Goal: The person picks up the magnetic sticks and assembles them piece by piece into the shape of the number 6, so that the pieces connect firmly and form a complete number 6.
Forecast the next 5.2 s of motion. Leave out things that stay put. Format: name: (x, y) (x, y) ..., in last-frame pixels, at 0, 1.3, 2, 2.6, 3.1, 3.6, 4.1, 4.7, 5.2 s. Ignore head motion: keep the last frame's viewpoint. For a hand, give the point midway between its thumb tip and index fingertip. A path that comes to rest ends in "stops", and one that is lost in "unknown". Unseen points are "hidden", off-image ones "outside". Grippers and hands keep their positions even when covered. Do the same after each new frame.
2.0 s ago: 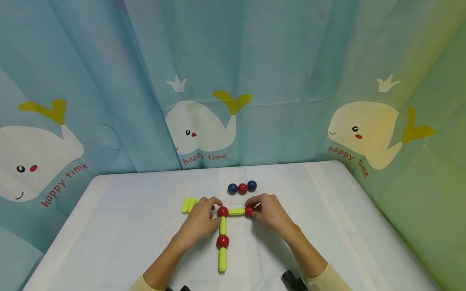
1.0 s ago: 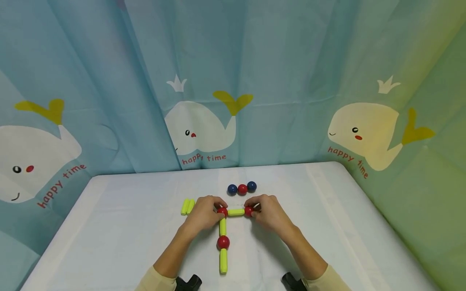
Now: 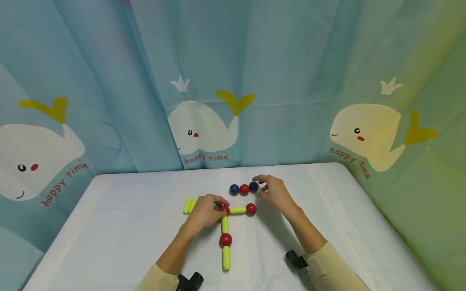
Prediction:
blue magnetic ball: (253, 187) (259, 190) (262, 205) (251, 227) (243, 239) (235, 255) (229, 272) (227, 280) (226, 279)
right hand: (265, 187) (268, 190) (270, 205) (260, 229) (252, 242) (243, 257) (236, 276) stops

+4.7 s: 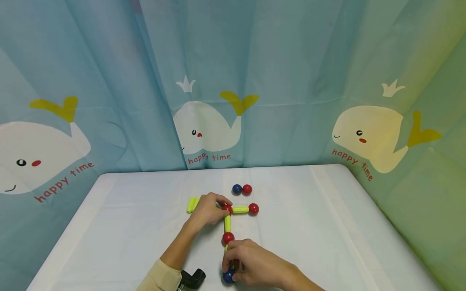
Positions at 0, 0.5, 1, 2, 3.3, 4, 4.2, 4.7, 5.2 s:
left hand: (239, 209) (239, 209) (238, 207) (238, 207) (236, 206) (213, 202) (213, 205) (215, 207) (224, 208)
right hand: (239, 276) (237, 275) (236, 272) (254, 207) (260, 206) stops

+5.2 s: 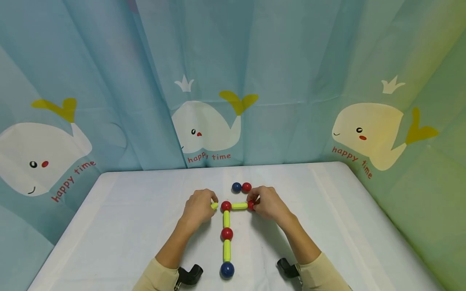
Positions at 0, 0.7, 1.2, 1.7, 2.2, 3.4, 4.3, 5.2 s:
lime green magnetic stick: (211, 207) (231, 215) (243, 226) (244, 230) stops
left hand: (224, 208) (245, 217) (254, 227) (256, 232) (256, 233) (256, 232) (209, 201) (206, 203)

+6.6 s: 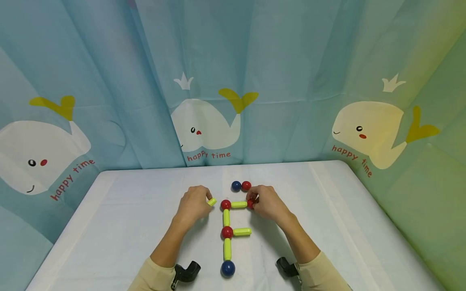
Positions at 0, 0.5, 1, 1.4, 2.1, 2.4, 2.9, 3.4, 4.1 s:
lime green magnetic stick: (210, 203) (218, 208) (231, 220) (237, 226) (248, 243) (249, 254) (249, 264) stops
left hand: (219, 204) (229, 209) (243, 221) (247, 228) (258, 246) (258, 256) (258, 266) stops

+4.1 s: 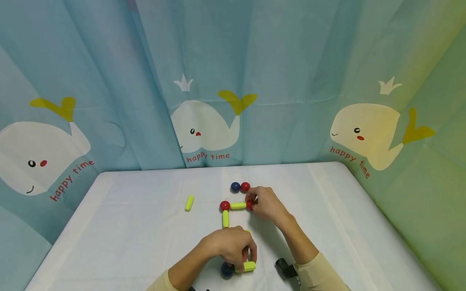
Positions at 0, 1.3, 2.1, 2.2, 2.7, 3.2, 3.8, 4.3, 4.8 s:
red magnetic ball: (245, 188) (245, 188) (245, 188) (245, 188) (245, 188) (244, 187) (246, 187) (250, 187) (252, 201)
left hand: (255, 269) (236, 213) (237, 205) stops
right hand: (260, 205) (260, 205) (260, 205) (260, 205) (259, 193) (252, 185) (252, 186) (257, 187) (259, 201)

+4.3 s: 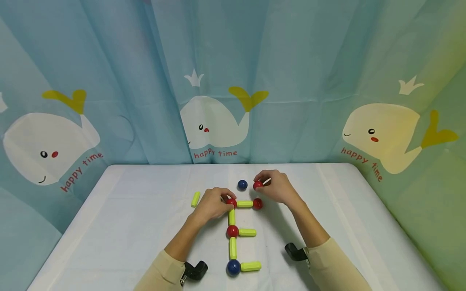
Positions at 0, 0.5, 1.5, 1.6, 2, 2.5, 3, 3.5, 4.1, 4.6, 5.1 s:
red magnetic ball: (258, 186) (260, 200) (261, 231) (261, 231) (261, 231) hidden hidden hidden (262, 230) stops
left hand: (244, 203) (244, 203) (243, 203) (243, 203) (243, 203) (243, 204) (243, 203) (243, 203) (243, 203) (243, 203) (233, 195)
right hand: (264, 186) (266, 201) (269, 233) (269, 234) (263, 236) (264, 234) (264, 233) (263, 232) (264, 217) (267, 202) (267, 203)

